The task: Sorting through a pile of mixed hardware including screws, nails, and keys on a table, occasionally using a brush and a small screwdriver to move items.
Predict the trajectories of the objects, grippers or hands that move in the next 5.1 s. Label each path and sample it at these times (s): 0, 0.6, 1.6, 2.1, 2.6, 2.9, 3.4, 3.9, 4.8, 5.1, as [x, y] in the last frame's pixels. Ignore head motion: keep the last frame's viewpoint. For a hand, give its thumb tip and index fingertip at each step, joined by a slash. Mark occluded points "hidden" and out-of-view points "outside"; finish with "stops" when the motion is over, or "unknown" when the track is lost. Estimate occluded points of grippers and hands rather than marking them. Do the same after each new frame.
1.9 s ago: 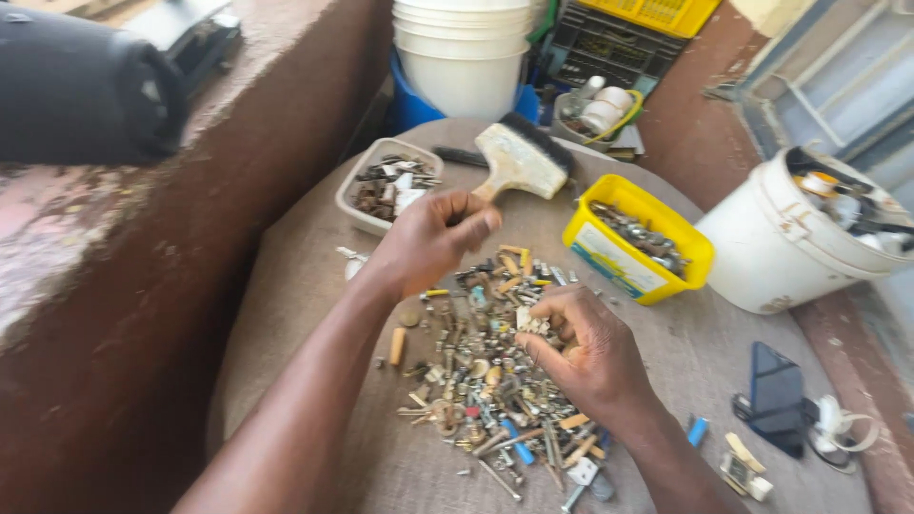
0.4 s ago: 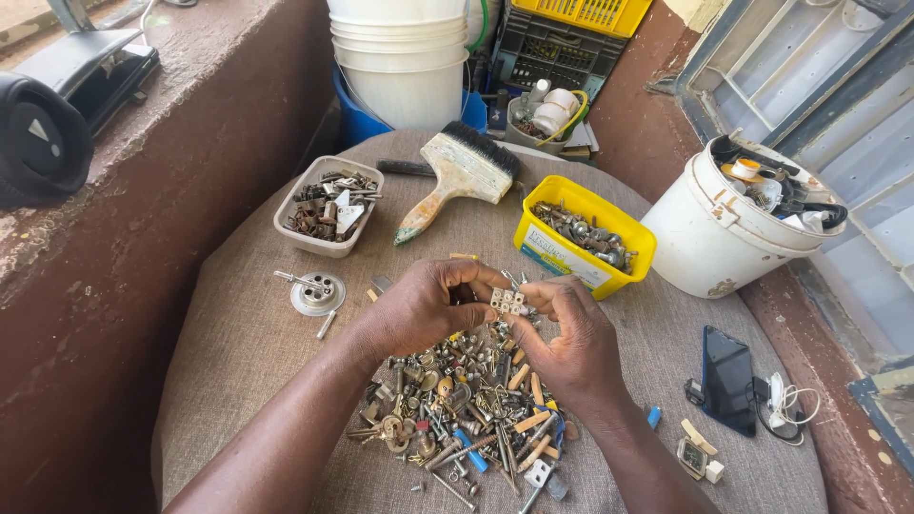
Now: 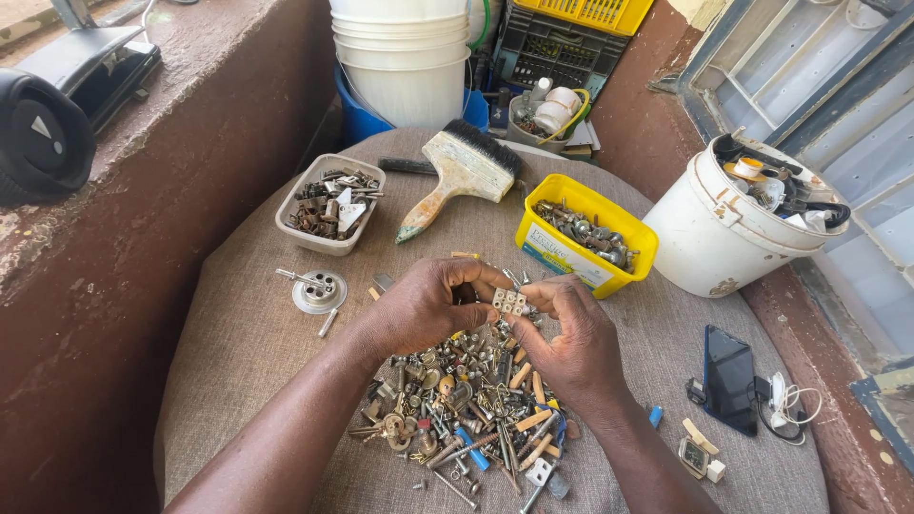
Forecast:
white terminal block: [510, 301] [514, 298] [510, 302] [552, 214] hidden hidden hidden hidden hidden hidden
left hand: [498, 312]/[509, 285] [508, 311]/[513, 289] [501, 312]/[509, 293] [454, 252]/[458, 224] [424, 227]/[435, 209] [415, 226]/[428, 208] [404, 217]/[419, 201] [394, 213]/[407, 205] [339, 165]/[367, 167] [335, 166]/[365, 165]
right hand: [510, 316]/[525, 293] [510, 313]/[523, 293] [513, 316]/[526, 296] [558, 212]/[567, 213] [494, 291]/[487, 282] [435, 326]/[421, 313] [502, 320]/[497, 296] [613, 246]/[616, 230] [466, 332]/[458, 335] [440, 318]/[433, 306]

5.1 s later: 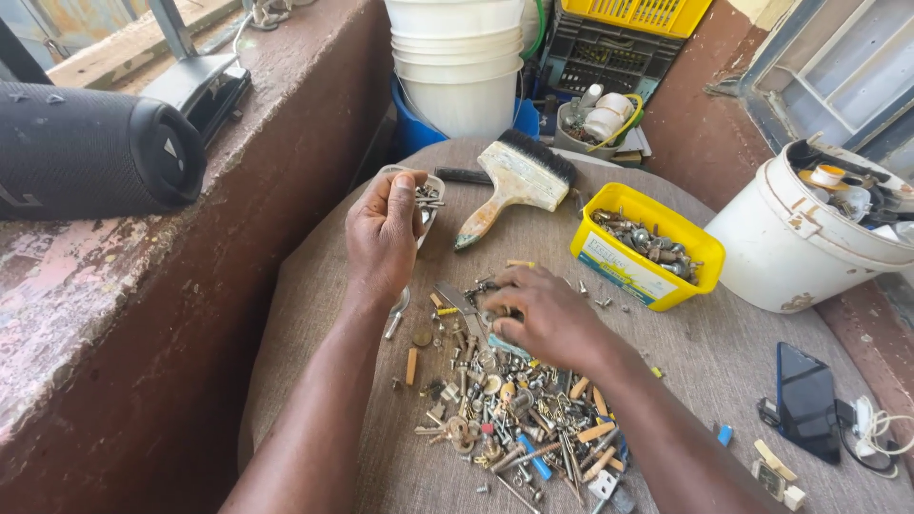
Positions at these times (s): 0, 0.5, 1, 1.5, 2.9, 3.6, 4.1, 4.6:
right hand: [497, 324]/[489, 312] [517, 309]/[509, 306] [488, 275]/[471, 275] [673, 227]/[659, 215] [492, 322]/[484, 319] [642, 193]/[646, 177] [460, 358]/[443, 358] [469, 368]/[455, 363]

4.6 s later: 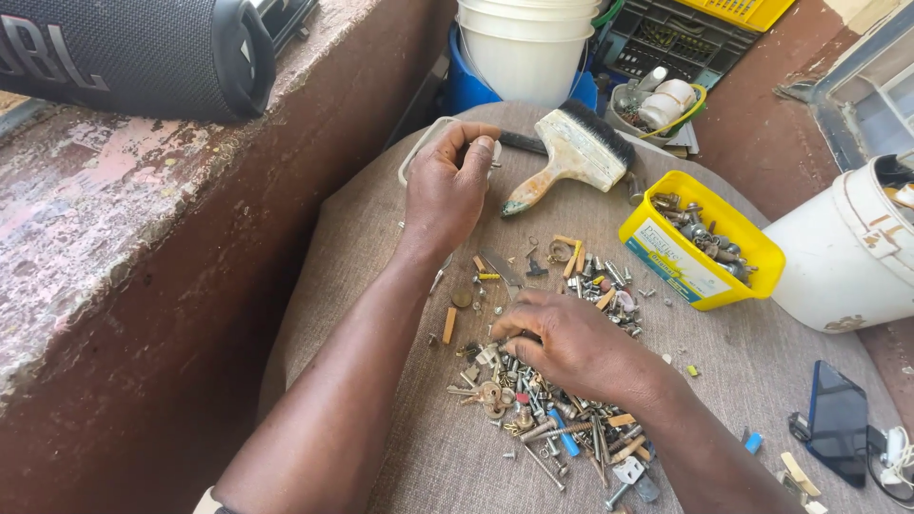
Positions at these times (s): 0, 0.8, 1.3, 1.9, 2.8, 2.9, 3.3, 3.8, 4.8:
round sink drain strainer: [478, 247] [478, 247] [478, 247] [478, 247] [478, 247] [478, 247] [466, 250] [816, 397] outside
left hand: [481, 139]/[498, 130] [498, 153]/[511, 146] [557, 225]/[561, 223] [510, 161]/[522, 164] [472, 122]/[494, 136] [468, 117]/[492, 135] [449, 111]/[484, 131] [494, 124]/[509, 150] [530, 163]/[533, 188]
right hand: [507, 339]/[492, 332] [568, 311]/[569, 289] [735, 231]/[741, 218] [507, 293]/[495, 292] [490, 281]/[480, 270] [502, 287]/[492, 276] [423, 235]/[430, 227] [669, 362]/[662, 344] [608, 487]/[616, 445]

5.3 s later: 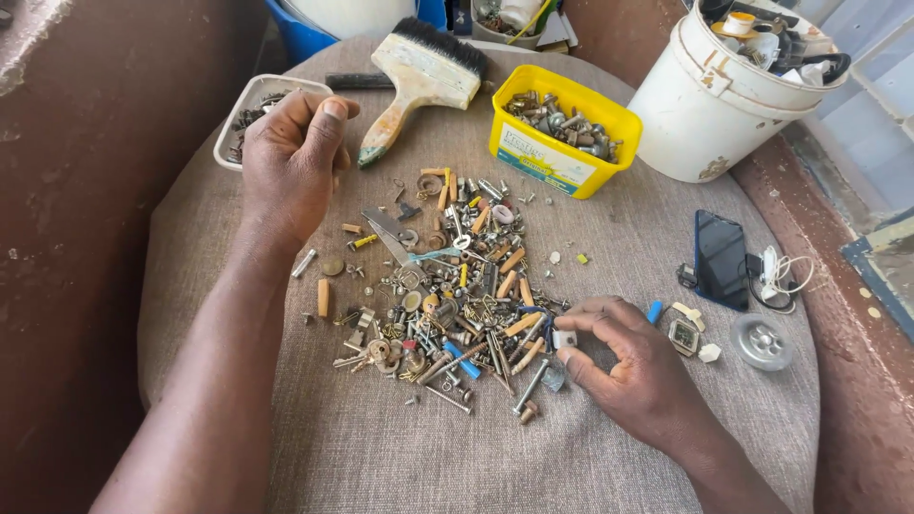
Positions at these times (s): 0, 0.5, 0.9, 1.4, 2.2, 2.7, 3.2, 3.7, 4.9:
blue wall plug: [461, 358] [461, 358] [459, 353] [535, 353] [661, 351] [672, 357] stops
yellow round-headed fastener: hidden [431, 303] [431, 303] [431, 303] [431, 303] [442, 308] [462, 262] [445, 300] [442, 276]
left hand: [338, 101]/[357, 121] [343, 109]/[360, 127] [345, 109]/[358, 135] [346, 107]/[362, 127] [363, 116]/[375, 140] [348, 112]/[366, 118] [349, 113]/[369, 116] [355, 115]/[372, 124] [337, 108]/[358, 113]
right hand: [562, 352]/[557, 331] [638, 337]/[628, 325] [463, 377]/[470, 356] [549, 375]/[550, 369] [614, 337]/[604, 321] [448, 303]/[444, 291] [472, 281]/[475, 274] [456, 290]/[454, 284] [428, 239]/[410, 215]

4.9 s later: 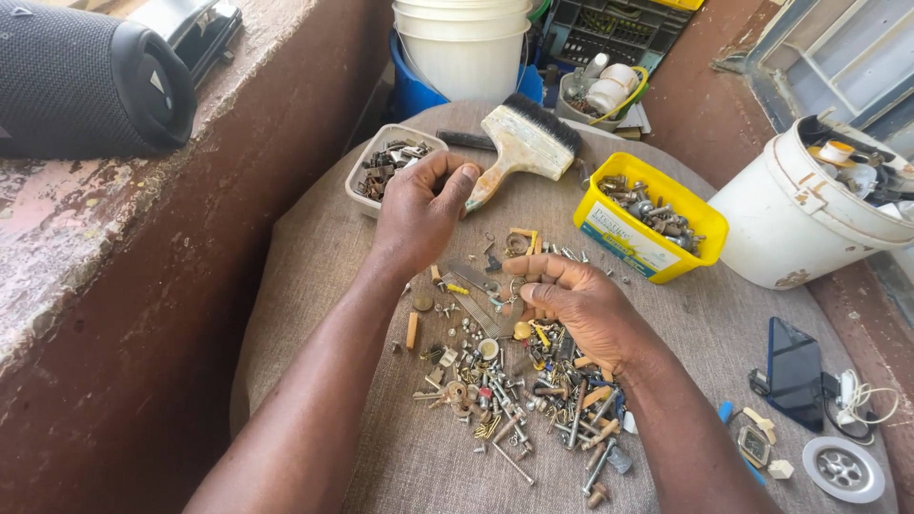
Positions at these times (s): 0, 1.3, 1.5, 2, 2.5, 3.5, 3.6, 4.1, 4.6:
small metal key ring: [514, 290] [583, 304] [578, 299] [570, 296] [547, 305] [499, 219] [499, 219] [495, 220] [487, 210]
curved metal strip: [516, 306] [594, 324] [601, 333] [621, 334] [753, 477] stops
curved metal strip: [476, 311] hidden hidden hidden hidden [466, 293] [471, 306] [730, 410] hidden
left hand: [470, 169]/[484, 175] [568, 300]/[575, 298] [564, 298]/[575, 294] [559, 293]/[581, 286] [545, 284]/[562, 279] [488, 215]/[505, 205] [486, 216]/[505, 207] [489, 213]/[503, 209] [474, 210]/[491, 200]
right hand: [520, 296]/[503, 270] [593, 323]/[590, 280] [602, 318]/[589, 286] [636, 319]/[606, 295] [771, 447]/[748, 435] [475, 330]/[484, 331] [492, 332]/[499, 339] [741, 425]/[725, 409] [509, 283]/[509, 282]

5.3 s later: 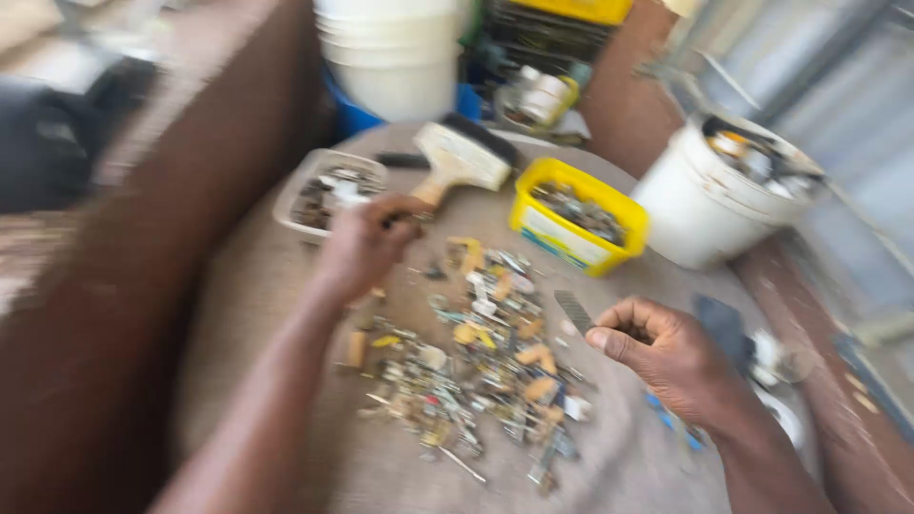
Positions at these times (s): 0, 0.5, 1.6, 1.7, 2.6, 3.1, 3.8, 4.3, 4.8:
small metal key ring: [436, 244] [447, 261] [447, 252] [455, 260] hidden hidden hidden hidden hidden
flat gray blade: [574, 311] [690, 479] [690, 479] [690, 479] [690, 479] [690, 479] hidden hidden hidden
short silver metal cylinder: hidden hidden hidden hidden [577, 323] [658, 385] stops
left hand: [413, 229]/[427, 210] [442, 252]/[454, 241] [437, 252]/[455, 244] [446, 258]/[462, 252] [457, 269]/[472, 260] [465, 262]/[482, 256] [453, 270]/[466, 256] stops
right hand: [594, 336]/[597, 340] [728, 493]/[713, 481] [540, 355]/[516, 307] [528, 362]/[511, 325] [583, 341]/[570, 317] [666, 373]/[663, 364] [506, 396]/[489, 381] [515, 359]/[509, 351] [490, 360]/[471, 343]

